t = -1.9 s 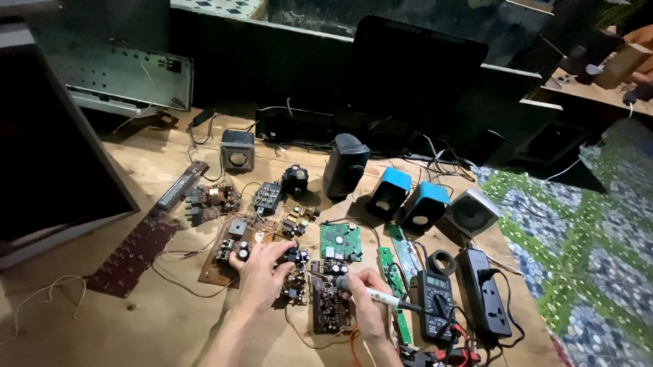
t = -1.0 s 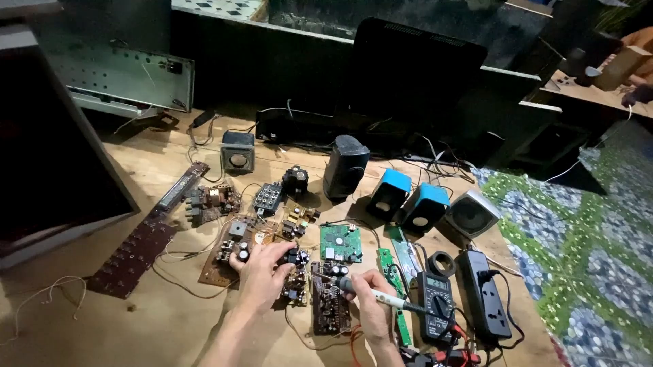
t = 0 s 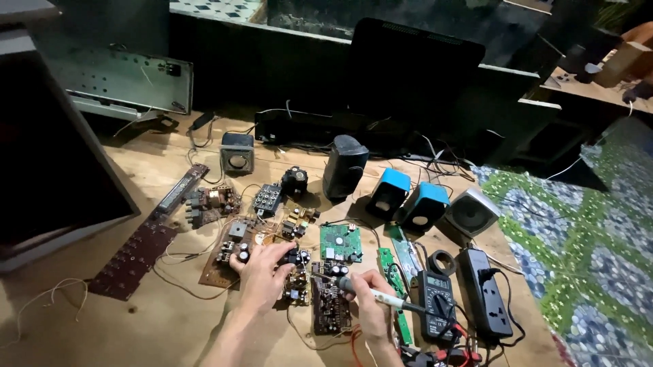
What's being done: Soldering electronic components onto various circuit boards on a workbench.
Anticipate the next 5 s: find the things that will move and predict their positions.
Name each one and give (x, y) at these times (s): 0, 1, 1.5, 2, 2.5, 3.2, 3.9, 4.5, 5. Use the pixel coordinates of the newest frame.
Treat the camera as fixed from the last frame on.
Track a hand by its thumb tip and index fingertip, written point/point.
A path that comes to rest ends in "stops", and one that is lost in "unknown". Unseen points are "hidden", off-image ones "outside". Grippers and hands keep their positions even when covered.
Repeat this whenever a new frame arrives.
white and grey soldering iron: (373, 294) (375, 293) (369, 295) (376, 290) (374, 291) (373, 291) (502, 304) (525, 324) (486, 319)
right hand: (353, 275)/(352, 288) (356, 273)/(354, 288) (351, 275)/(348, 288) (359, 270)/(354, 285) (356, 268)/(354, 287) (355, 270)/(354, 288) (477, 291)/(472, 283) (512, 338)/(504, 327) (474, 337)/(493, 310)

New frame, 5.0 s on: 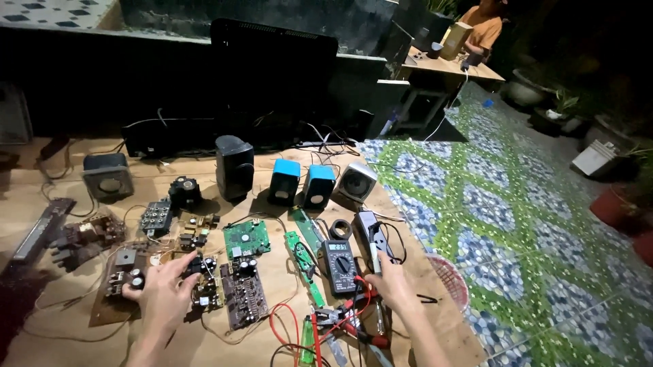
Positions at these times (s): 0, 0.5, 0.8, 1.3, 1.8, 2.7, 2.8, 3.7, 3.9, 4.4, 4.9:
red multimeter probe: (315, 335) (315, 335) (315, 335) (316, 330) (386, 311) (376, 310) (375, 310) (342, 252) (336, 256) (263, 290) (241, 283)
black multimeter probe: hidden hidden hidden hidden hidden hidden hidden (169, 349) (141, 351) (222, 306) (213, 309)
left hand: (199, 278)/(195, 253) (198, 276)/(195, 251) (199, 275)/(195, 253) (201, 276)/(197, 252) (197, 282)/(192, 257) outside outside/(353, 366) (163, 332)/(188, 315) (136, 333)/(163, 311) (229, 304)/(243, 283) (234, 298)/(241, 295)
right hand: (368, 280)/(379, 255) (377, 279)/(394, 255) (385, 284)/(389, 275) (312, 346)/(321, 337) (381, 322)/(381, 318) (371, 321)/(371, 315) (372, 320)/(371, 313) (343, 259)/(345, 248) (343, 250)/(337, 260) (282, 286)/(264, 289) (306, 299)/(296, 293)

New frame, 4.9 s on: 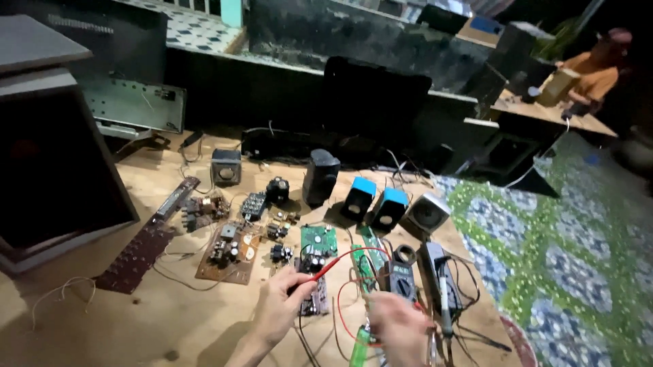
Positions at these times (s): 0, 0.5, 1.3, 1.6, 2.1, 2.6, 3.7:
red multimeter probe: (320, 272) (355, 257) (342, 258) (338, 256) (315, 262) (310, 267) (309, 267)
black multimeter probe: (295, 287) (227, 308) (231, 286) (238, 254) (257, 257) (254, 261) (260, 261)
left hand: (314, 283)/(318, 282) (227, 306)/(248, 271) (228, 265)/(251, 272) (236, 253)/(247, 249) (256, 251)/(260, 258) (263, 255)/(265, 261) (270, 256)/(272, 263)
right hand: (374, 302)/(365, 294) (364, 255)/(361, 255) (349, 254)/(345, 254) (349, 250)/(340, 253) (317, 262)/(312, 262) (312, 266)/(307, 266) (309, 268)/(306, 265)

